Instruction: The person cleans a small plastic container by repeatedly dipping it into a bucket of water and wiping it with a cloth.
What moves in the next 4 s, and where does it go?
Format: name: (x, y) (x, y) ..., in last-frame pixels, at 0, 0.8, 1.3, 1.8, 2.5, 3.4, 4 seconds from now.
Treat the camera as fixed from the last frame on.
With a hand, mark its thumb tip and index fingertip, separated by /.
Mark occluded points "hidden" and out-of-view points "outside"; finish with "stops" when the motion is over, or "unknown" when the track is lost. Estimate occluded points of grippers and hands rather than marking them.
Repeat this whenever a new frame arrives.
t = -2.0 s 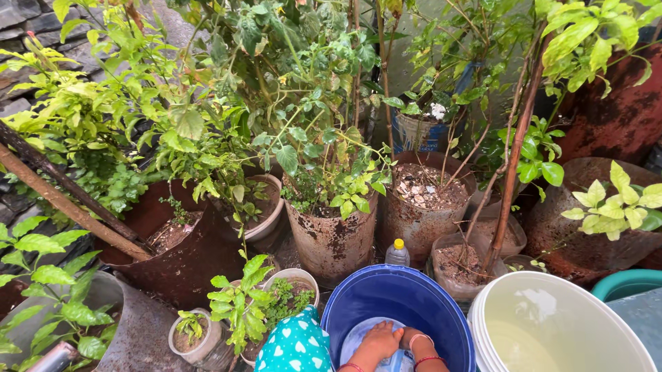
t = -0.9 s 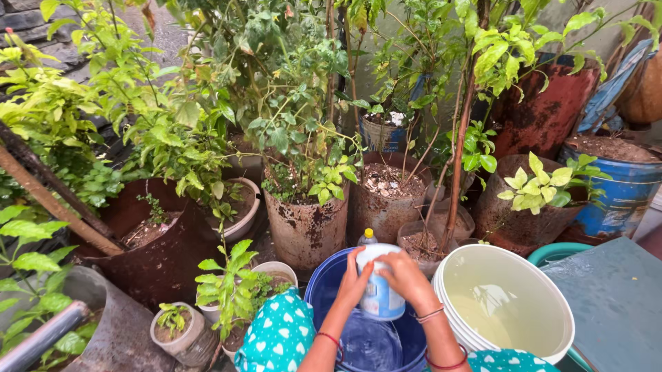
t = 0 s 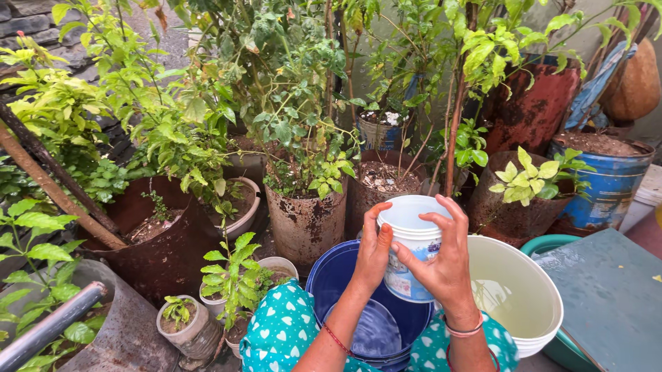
small white plastic container with blue label: (414, 250) (441, 164) (362, 301) (363, 334) (362, 331) (362, 260) (408, 244)
left hand: (386, 224)/(387, 205) (381, 192)/(383, 177) (353, 262)/(353, 267) (372, 295)/(363, 299) (372, 294)/(362, 294) (347, 243)/(342, 231) (365, 239)/(374, 193)
right hand: (395, 247)/(425, 215) (421, 149)/(433, 116) (359, 294)/(364, 282) (365, 327)/(369, 317) (364, 316)/(367, 310) (360, 257)/(359, 247) (382, 257)/(407, 228)

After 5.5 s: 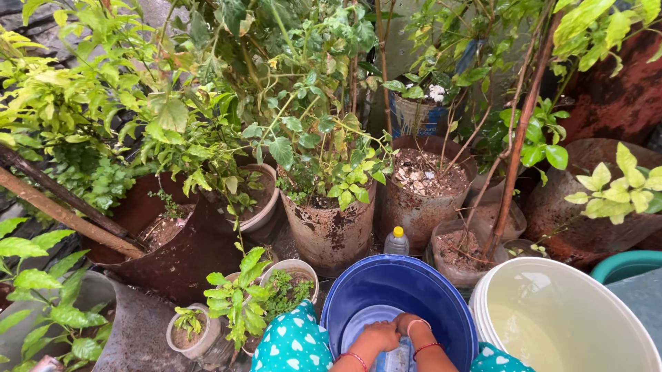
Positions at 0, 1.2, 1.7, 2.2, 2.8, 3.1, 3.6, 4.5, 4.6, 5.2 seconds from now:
small white plastic container with blue label: (393, 358) (392, 325) (408, 340) outside (391, 325) (388, 359) (388, 362) (390, 333) (388, 331) (414, 363)
left hand: (399, 336)/(394, 323) (387, 303)/(373, 288) (391, 310)/(372, 278) (320, 363)/(339, 266) (377, 273)/(371, 268) (391, 318)/(377, 311) (399, 332)/(392, 324) (385, 311)/(366, 297) (382, 304)/(365, 288) (383, 342)/(373, 278)
right hand: (393, 337)/(395, 330) (389, 308)/(392, 296) (393, 345)/(410, 313) outside (377, 309)/(380, 294) (388, 348)/(389, 332) (384, 329)/(387, 327) (391, 323)/(392, 314) (388, 319)/(390, 306) (399, 371)/(443, 326)

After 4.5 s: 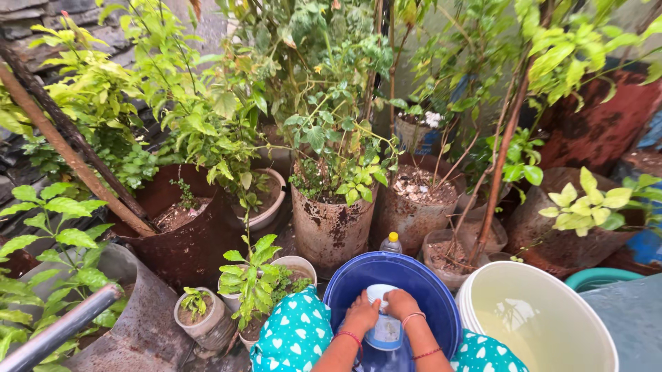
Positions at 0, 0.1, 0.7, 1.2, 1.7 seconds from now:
small white plastic container with blue label: (383, 319) (382, 315) (410, 297) (532, 209) (389, 313)
left hand: (379, 298)/(362, 287) (377, 290)/(362, 277) (387, 279)/(379, 240) (346, 200)/(345, 161) (381, 266)/(374, 264)
right hand: (384, 310)/(385, 302) (382, 305)/(384, 294) (399, 298)/(434, 260) (429, 240)/(490, 181) (380, 303)/(385, 282)

